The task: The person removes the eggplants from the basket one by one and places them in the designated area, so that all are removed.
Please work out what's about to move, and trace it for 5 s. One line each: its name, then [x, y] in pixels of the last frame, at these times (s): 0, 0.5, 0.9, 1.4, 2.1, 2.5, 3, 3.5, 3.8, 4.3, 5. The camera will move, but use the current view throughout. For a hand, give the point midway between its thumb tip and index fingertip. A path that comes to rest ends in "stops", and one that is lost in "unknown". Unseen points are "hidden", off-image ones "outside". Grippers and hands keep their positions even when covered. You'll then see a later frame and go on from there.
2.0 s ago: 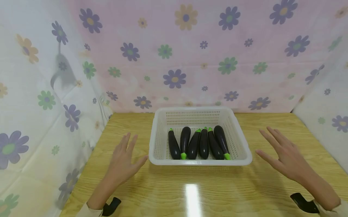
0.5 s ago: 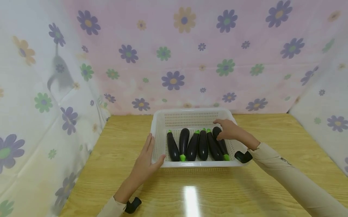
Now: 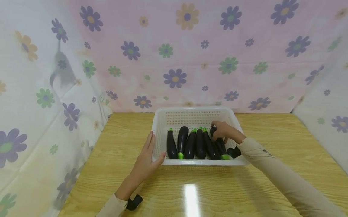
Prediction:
dark purple eggplant with green stem: [219, 143] [220, 136] [227, 129] [238, 125] [248, 127] [248, 130] [247, 133] stops
right hand: [216, 132] [218, 125] [226, 117] [240, 111] [250, 114] [251, 118] [249, 122] [248, 124] [248, 125] [248, 125] [251, 123]

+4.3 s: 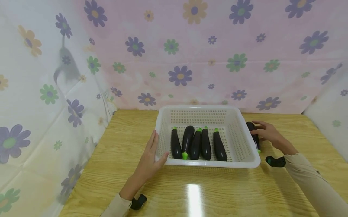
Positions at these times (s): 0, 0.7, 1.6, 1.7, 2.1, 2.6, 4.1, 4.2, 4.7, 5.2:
right hand: [256, 126] [260, 124] [259, 119] [258, 119] [254, 118] [247, 119] [226, 128] [224, 130] [220, 132] [219, 140]

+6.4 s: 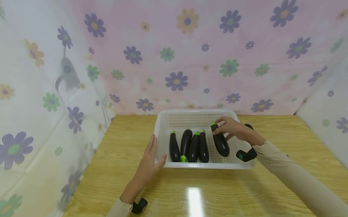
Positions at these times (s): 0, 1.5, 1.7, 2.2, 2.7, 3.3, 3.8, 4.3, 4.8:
dark purple eggplant with green stem: [220, 140] [244, 134] [249, 134] [254, 134] [257, 135] [261, 137] stops
right hand: [218, 127] [241, 119] [245, 119] [251, 118] [255, 120] [259, 121] [262, 122] stops

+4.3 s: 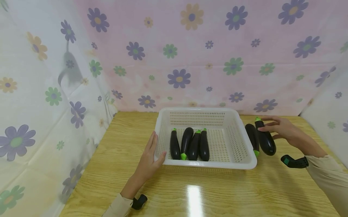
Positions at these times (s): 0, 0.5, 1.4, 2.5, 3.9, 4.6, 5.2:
right hand: [265, 124] [265, 125] [266, 127] [267, 130] [266, 127] [259, 121] [244, 121]

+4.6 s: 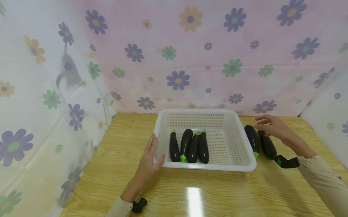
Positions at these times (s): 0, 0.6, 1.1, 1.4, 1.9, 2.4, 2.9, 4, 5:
dark purple eggplant with green stem: [203, 148] [203, 148] [203, 148] [203, 148] [203, 148] [203, 148] [202, 147] [208, 139] [214, 133]
right hand: [258, 122] [244, 123] [233, 126] [226, 128] [214, 132] [206, 135] [204, 138] [209, 128] [215, 122]

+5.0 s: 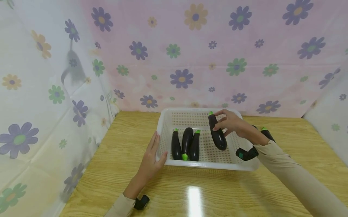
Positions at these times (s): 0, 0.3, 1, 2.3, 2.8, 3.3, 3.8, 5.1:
dark purple eggplant with green stem: [217, 132] [222, 129] [234, 127] [249, 128] [255, 130] [263, 132] [268, 134] [280, 139]
right hand: [218, 121] [223, 118] [236, 116] [252, 116] [258, 118] [264, 120] [269, 122] [280, 130]

